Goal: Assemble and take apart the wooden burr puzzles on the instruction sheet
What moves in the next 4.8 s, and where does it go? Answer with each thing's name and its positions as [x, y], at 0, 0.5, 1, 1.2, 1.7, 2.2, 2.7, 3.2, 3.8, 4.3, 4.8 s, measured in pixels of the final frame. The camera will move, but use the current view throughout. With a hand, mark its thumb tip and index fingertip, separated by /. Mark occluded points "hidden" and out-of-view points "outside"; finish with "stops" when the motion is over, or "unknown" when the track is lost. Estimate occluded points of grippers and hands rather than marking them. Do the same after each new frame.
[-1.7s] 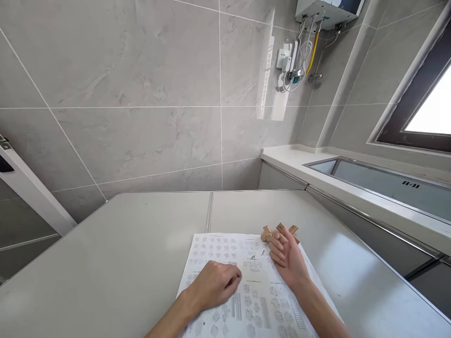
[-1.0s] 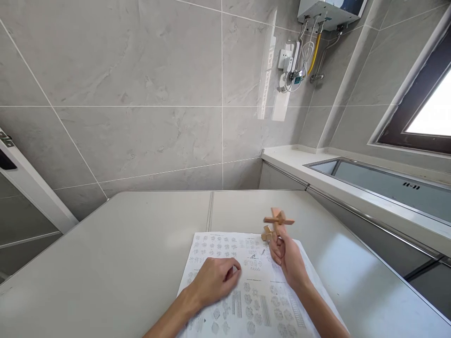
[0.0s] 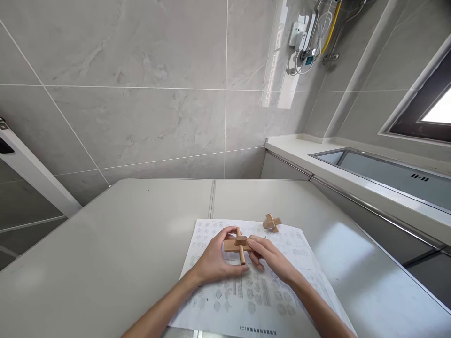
dark wooden slat with closed slot: [241, 248] [239, 250] [240, 255] [240, 254] [238, 248] [223, 227] [226, 228] [239, 247] [242, 252] [241, 241] [241, 243]
dark wooden notched slat: [236, 245] [233, 248] [232, 246] [232, 245] [247, 224] [238, 246] [237, 247] [244, 247] stops
dark wooden notched slat: [241, 241] [240, 242] [239, 242] [239, 241] [234, 239] [227, 236] [229, 237] [235, 238] [237, 240] [258, 233] [251, 236]
left hand: [247, 271]/[241, 232] [243, 266]/[238, 236] [244, 270]/[237, 238] [245, 272]/[237, 239] [246, 264]/[235, 235] [222, 226]/[233, 233] [223, 226]/[234, 236] [245, 258]/[239, 239] [250, 274]/[241, 247] [240, 237]/[244, 249] [239, 236]/[246, 238]
right hand: [248, 238]/[253, 256] [245, 238]/[244, 242] [244, 239]/[243, 242] [245, 238]/[243, 240] [257, 226]/[254, 230] [244, 239]/[248, 244] [244, 243]/[245, 249] [243, 252]/[234, 238] [246, 248]/[235, 241] [245, 237]/[243, 241] [250, 231]/[249, 242]

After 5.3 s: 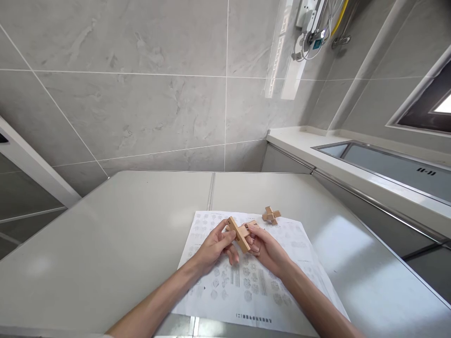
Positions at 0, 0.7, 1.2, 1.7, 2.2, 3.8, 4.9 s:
dark wooden slat with closed slot: [239, 235] [223, 232] [226, 242] [229, 243] [222, 237] [193, 230] [193, 230]
dark wooden notched slat: [241, 239] [241, 239] [241, 239] [237, 238] [226, 234] [199, 224] [199, 224]
dark wooden notched slat: [248, 229] [261, 227] [252, 225] [242, 232] [230, 232] [205, 219] [205, 219]
light wooden notched block: [271, 216] [271, 216] [271, 216] [271, 216] [271, 216] [268, 218] [240, 233]
light wooden notched block: [270, 214] [270, 214] [270, 214] [270, 214] [270, 214] [267, 213] [239, 228]
light wooden notched block: [268, 217] [268, 217] [268, 217] [268, 217] [268, 217] [265, 219] [236, 232]
left hand: [238, 231]/[240, 228] [226, 222]/[221, 213] [226, 231]/[225, 221] [244, 257]/[237, 224] [233, 238]/[230, 223] [238, 259]/[232, 265] [237, 234]/[237, 242]
right hand: [248, 225]/[251, 237] [254, 220]/[257, 232] [251, 226]/[252, 229] [247, 232]/[243, 232] [243, 236]/[237, 237] [259, 223]/[268, 218] [245, 238]/[246, 245]

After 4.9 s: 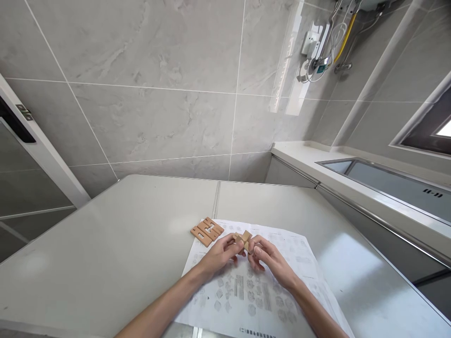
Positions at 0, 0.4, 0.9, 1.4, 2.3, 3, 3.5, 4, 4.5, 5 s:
light wooden notched block: [247, 241] [244, 241] [251, 254] [252, 248] [249, 244] [254, 246] [253, 250] stops
light wooden notched block: [245, 237] [241, 232] [245, 246] [245, 241] [241, 235] [239, 233] [244, 234] [246, 235] [250, 230] [246, 239]
light wooden notched block: [242, 240] [237, 236] [243, 255] [246, 253] [243, 246] [240, 239] [244, 244] [244, 243] [235, 239] [239, 253]
left hand: [245, 242]/[244, 250] [243, 251]/[239, 224] [245, 269]/[248, 232] [253, 271]/[244, 231] [249, 257]/[239, 228] [245, 245]/[235, 226] [250, 252]/[239, 227] [250, 254]/[241, 228] [242, 249]/[235, 227] [245, 264]/[242, 240]
right hand: [253, 247]/[252, 254] [252, 242]/[244, 243] [249, 263]/[246, 276] [247, 257]/[242, 255] [244, 249]/[243, 238] [247, 244]/[249, 238] [251, 239]/[248, 233] [255, 235]/[250, 233] [259, 231]/[254, 231] [254, 238]/[253, 243]

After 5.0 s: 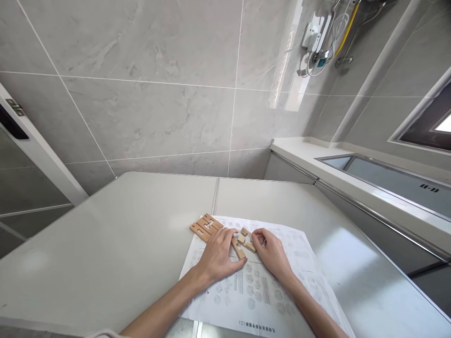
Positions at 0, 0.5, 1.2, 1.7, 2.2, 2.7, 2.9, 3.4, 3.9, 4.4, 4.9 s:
light wooden notched block: [249, 247] [245, 251] [241, 251] [239, 250] [213, 235] [195, 243] [195, 243] [193, 248] stops
light wooden notched block: [245, 235] [247, 240] [245, 248] [244, 247] [218, 233] [200, 240] stops
light wooden notched block: [238, 249] [238, 248] [235, 251] [233, 251] [207, 238] [189, 248] [191, 247] [188, 252] stops
left hand: [244, 260]/[241, 236] [251, 267]/[245, 237] [249, 265]/[248, 238] [248, 264]/[245, 237] [221, 243]/[214, 220] [204, 250]/[194, 231] [208, 245]/[191, 217] [183, 205]/[181, 206] [190, 212]/[188, 213] [191, 214]/[190, 216] [210, 217]/[209, 215]
right hand: [253, 234]/[252, 239] [248, 241]/[252, 247] [246, 239]/[250, 253] [246, 240]/[251, 253] [246, 240]/[247, 251] [245, 242]/[247, 253] [244, 242]/[247, 254] stops

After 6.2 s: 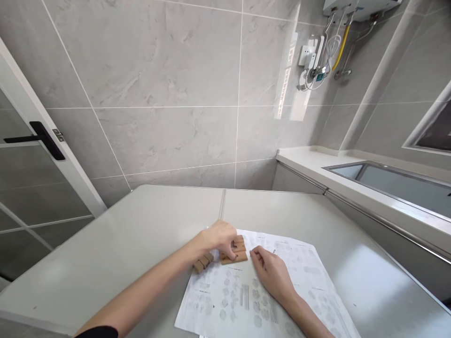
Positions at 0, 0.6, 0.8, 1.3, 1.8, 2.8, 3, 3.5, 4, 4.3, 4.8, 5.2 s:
dark wooden slat with closed slot: [235, 258] [253, 281] [253, 281] [253, 281] [253, 281] [257, 275] [262, 266] [273, 245] [266, 242] [268, 244] stops
dark wooden notched slat: [237, 249] [247, 266] [243, 267] stops
dark wooden notched slat: [237, 240] [254, 253] [252, 254] [252, 255] [250, 253] [247, 240] [247, 240] [250, 241] [258, 249] [257, 252] [260, 251] [260, 253]
left hand: [232, 259]/[226, 250] [246, 254]/[249, 253] [248, 253]/[245, 257] [251, 256]/[247, 265] [251, 254]/[246, 265] [243, 241]/[241, 253] [243, 240]/[242, 252] [245, 242]/[244, 254] [253, 251]/[251, 262] [254, 252]/[252, 264] stops
right hand: [253, 253]/[255, 264] [265, 245]/[264, 255] [266, 243]/[268, 257] [260, 249]/[262, 268] [257, 255]/[261, 269] [257, 252]/[266, 281] [270, 239]/[271, 265] [278, 234]/[270, 238] [269, 240]/[262, 233] [266, 241]/[263, 232] [263, 244]/[265, 231] [261, 247]/[265, 231]

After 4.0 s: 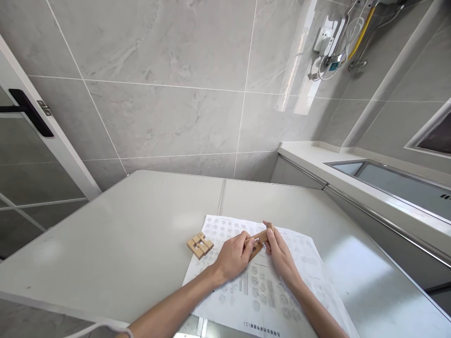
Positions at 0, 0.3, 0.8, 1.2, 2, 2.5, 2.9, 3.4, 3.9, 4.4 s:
dark wooden slat with closed slot: [269, 231] [271, 232] [272, 234] [271, 234] [270, 235] [258, 233] [249, 232] stops
dark wooden notched slat: [259, 238] [258, 240] [261, 240] [262, 241] [262, 243] [258, 236] [255, 230] stops
left hand: [253, 239]/[250, 250] [254, 240]/[251, 252] [255, 241]/[253, 252] [255, 241]/[251, 254] [256, 242]/[254, 254] [257, 240]/[256, 253] [249, 231]/[250, 242] [252, 230]/[253, 239] [254, 233]/[255, 233] [253, 232]/[255, 238]
right hand: [269, 229]/[262, 222] [267, 230]/[263, 221] [263, 233]/[265, 220] [261, 236]/[265, 221] [260, 239]/[264, 222] [263, 236]/[255, 223] [257, 239]/[258, 221] [261, 240]/[257, 220] [264, 238]/[258, 221] [264, 240]/[253, 225]

